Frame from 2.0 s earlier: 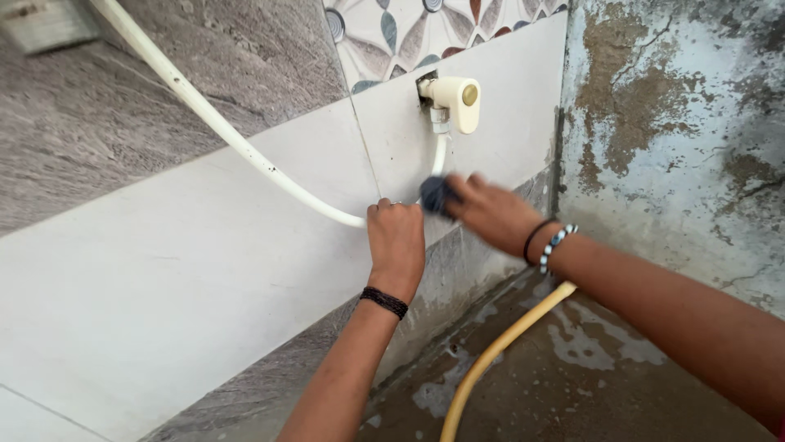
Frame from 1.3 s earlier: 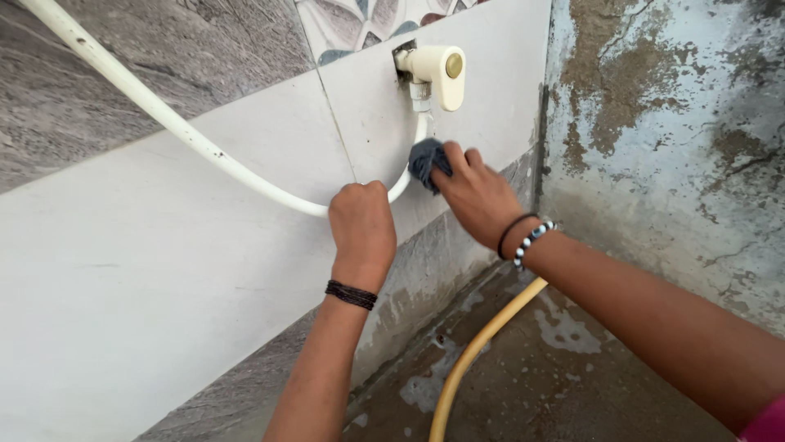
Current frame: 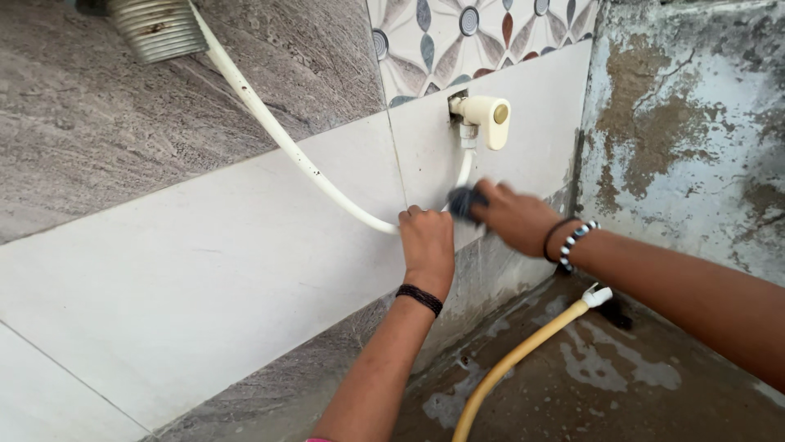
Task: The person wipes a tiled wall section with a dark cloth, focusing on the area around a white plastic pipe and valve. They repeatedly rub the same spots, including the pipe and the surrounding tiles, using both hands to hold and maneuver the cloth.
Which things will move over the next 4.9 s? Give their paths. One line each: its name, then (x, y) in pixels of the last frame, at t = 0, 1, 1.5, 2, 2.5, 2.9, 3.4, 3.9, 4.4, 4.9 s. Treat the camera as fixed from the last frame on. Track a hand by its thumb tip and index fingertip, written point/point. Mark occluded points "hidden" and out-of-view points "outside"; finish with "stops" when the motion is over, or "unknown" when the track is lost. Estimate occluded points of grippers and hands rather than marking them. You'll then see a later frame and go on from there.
dark grey cloth: (465, 205) (469, 173) (468, 184) (456, 238) (422, 240) (451, 213) (407, 264) (463, 177) (461, 199) (413, 243)
left hand: (434, 228)/(438, 235) (438, 230)/(441, 238) (434, 231)/(438, 236) (426, 227)/(431, 234) (385, 217)/(392, 225) (390, 209)/(402, 217) (386, 216)/(397, 220) (398, 217)/(411, 220) (398, 220)/(408, 222) (393, 219)/(404, 218)
right hand: (499, 222)/(480, 214) (488, 203)/(474, 183) (503, 204)/(485, 190) (472, 258)/(454, 234) (450, 274)/(431, 248) (480, 237)/(460, 217) (425, 288)/(414, 258) (480, 206)/(469, 185) (473, 218)/(462, 202) (440, 275)/(422, 243)

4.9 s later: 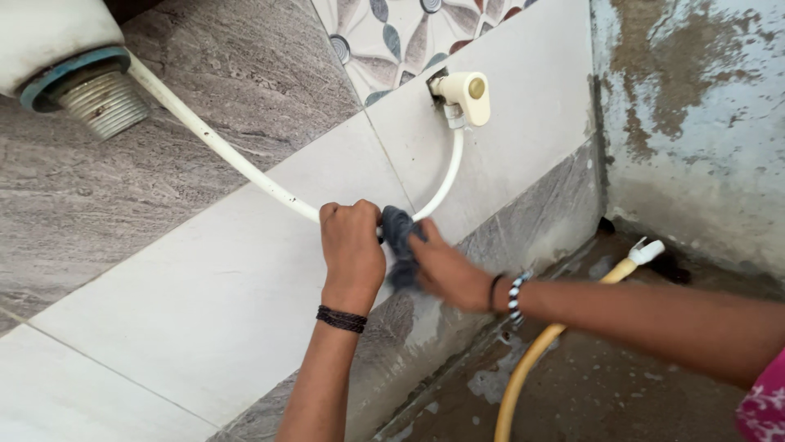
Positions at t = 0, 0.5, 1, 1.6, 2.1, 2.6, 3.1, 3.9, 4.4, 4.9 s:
dark grey cloth: (400, 242) (407, 231) (446, 189) (452, 191) (413, 245) (432, 227) (424, 233) (416, 232) (424, 194) (458, 152)
left hand: (367, 224)/(378, 221) (368, 220)/(380, 220) (375, 220)/(386, 218) (373, 220)/(385, 218) (368, 221)/(380, 218) (371, 221)/(382, 219) (370, 222)/(383, 218) (364, 225)/(380, 220) (386, 235)/(386, 220) (401, 243)/(392, 225)
right hand: (430, 270)/(409, 240) (424, 263)/(416, 232) (457, 227)/(451, 201) (468, 223)/(459, 203) (436, 261)/(433, 243) (437, 256)/(437, 235) (446, 267)/(437, 243) (440, 258)/(425, 236) (443, 217)/(428, 199) (481, 175)/(463, 158)

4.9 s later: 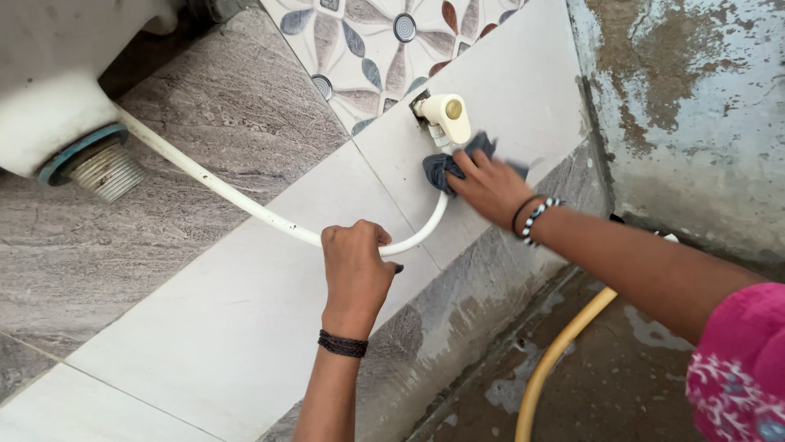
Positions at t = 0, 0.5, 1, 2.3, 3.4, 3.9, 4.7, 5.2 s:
dark grey cloth: (449, 167) (448, 176) (444, 235) (443, 135) (424, 108) (444, 113) (482, 152) (412, 109)
left hand: (396, 260)/(384, 244) (388, 257)/(383, 244) (378, 255)/(379, 250) (410, 171)/(411, 154) (447, 147)/(407, 125) (441, 158)/(423, 102) (467, 184)/(449, 167) (463, 175)/(433, 155)
right hand: (474, 188)/(454, 173) (477, 195)/(451, 185) (460, 242)/(448, 231) (462, 112)/(468, 108) (420, 120)/(451, 109) (445, 97)/(472, 118) (486, 136)/(498, 132) (426, 134)/(420, 116)

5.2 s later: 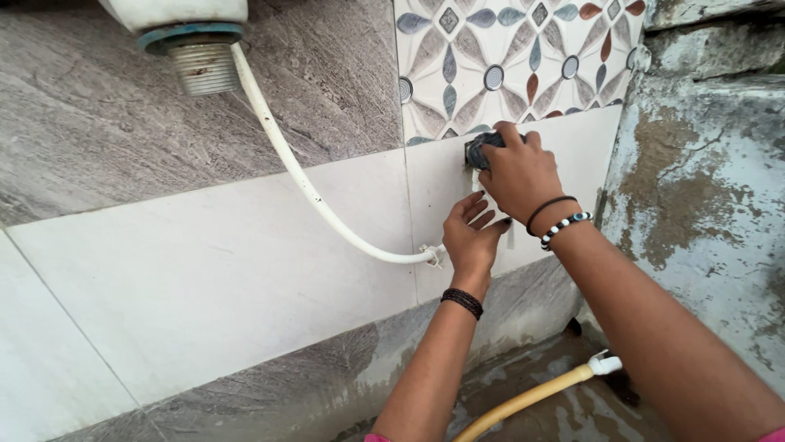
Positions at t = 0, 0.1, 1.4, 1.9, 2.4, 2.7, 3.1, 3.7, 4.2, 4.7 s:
dark grey cloth: (485, 150) (485, 151) (509, 228) (505, 228) (501, 227) (542, 215) (514, 193) (511, 204) (507, 255) (473, 217)
left hand: (506, 224)/(482, 196) (499, 222)/(478, 198) (464, 210)/(457, 198) (472, 221)/(465, 211) (477, 219)/(473, 212) (514, 233)/(499, 225) (494, 205)/(481, 188) (478, 209)/(479, 194) (481, 247)/(484, 232) (452, 236)/(452, 233)
right hand: (488, 176)/(488, 158) (488, 181)/(487, 165) (516, 163)/(499, 183) (516, 161)/(497, 191) (514, 164)/(499, 180) (586, 178)/(545, 181) (527, 169)/(528, 167) (516, 206)/(530, 187) (513, 255)/(521, 245) (458, 234)/(474, 230)

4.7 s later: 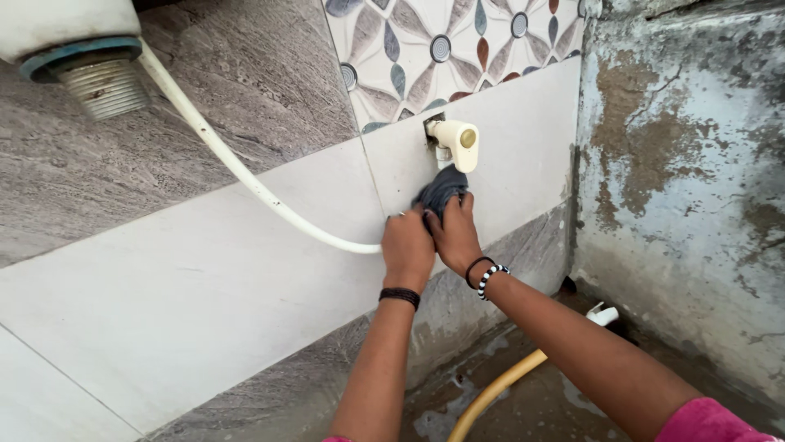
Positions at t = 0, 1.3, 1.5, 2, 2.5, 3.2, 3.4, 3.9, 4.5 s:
dark grey cloth: (442, 193) (438, 191) (434, 194) (417, 249) (390, 240) (419, 217) (401, 243) (413, 220) (423, 218)
left hand: (421, 216)/(422, 213) (430, 235)/(429, 214) (430, 224)/(429, 220) (396, 239)/(393, 257) (370, 238)/(369, 258) (412, 235)/(412, 248) (379, 230)/(380, 249) (409, 242)/(405, 247) (397, 239)/(406, 239)
right hand: (430, 212)/(446, 205) (458, 212)/(451, 194) (450, 225)/(445, 202) (404, 242)/(421, 245) (383, 257)/(391, 250) (426, 241)/(434, 227) (387, 260)/(403, 252) (427, 248)/(429, 229) (436, 239)/(441, 222)

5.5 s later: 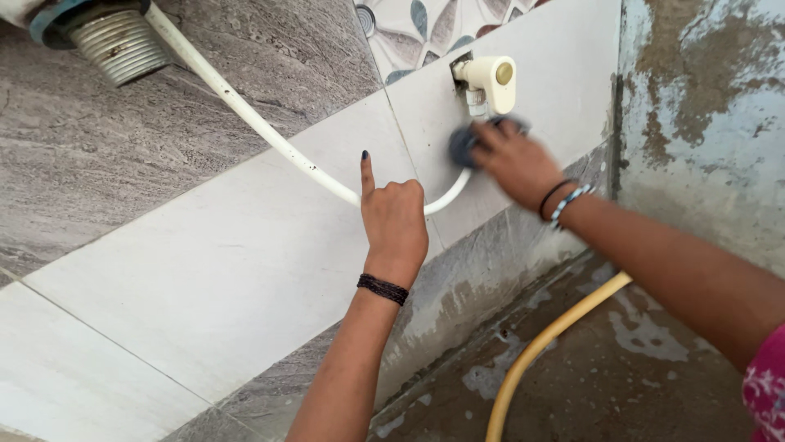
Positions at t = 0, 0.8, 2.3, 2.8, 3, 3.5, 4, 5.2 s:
dark grey cloth: (472, 144) (474, 140) (471, 163) (408, 229) (430, 210) (444, 206) (483, 128) (420, 225)
left hand: (402, 202)/(411, 212) (407, 203)/(415, 213) (380, 190)/(389, 202) (388, 191)/(387, 202) (384, 193)/(390, 203) (388, 193)/(395, 202) (395, 188)/(402, 202) (393, 202)/(393, 210)
right hand: (491, 168)/(472, 157) (495, 167)/(485, 158) (497, 180)/(486, 172) (410, 241)/(430, 234) (451, 227)/(446, 212) (453, 205)/(437, 188) (511, 149)/(500, 143) (414, 228)/(422, 226)

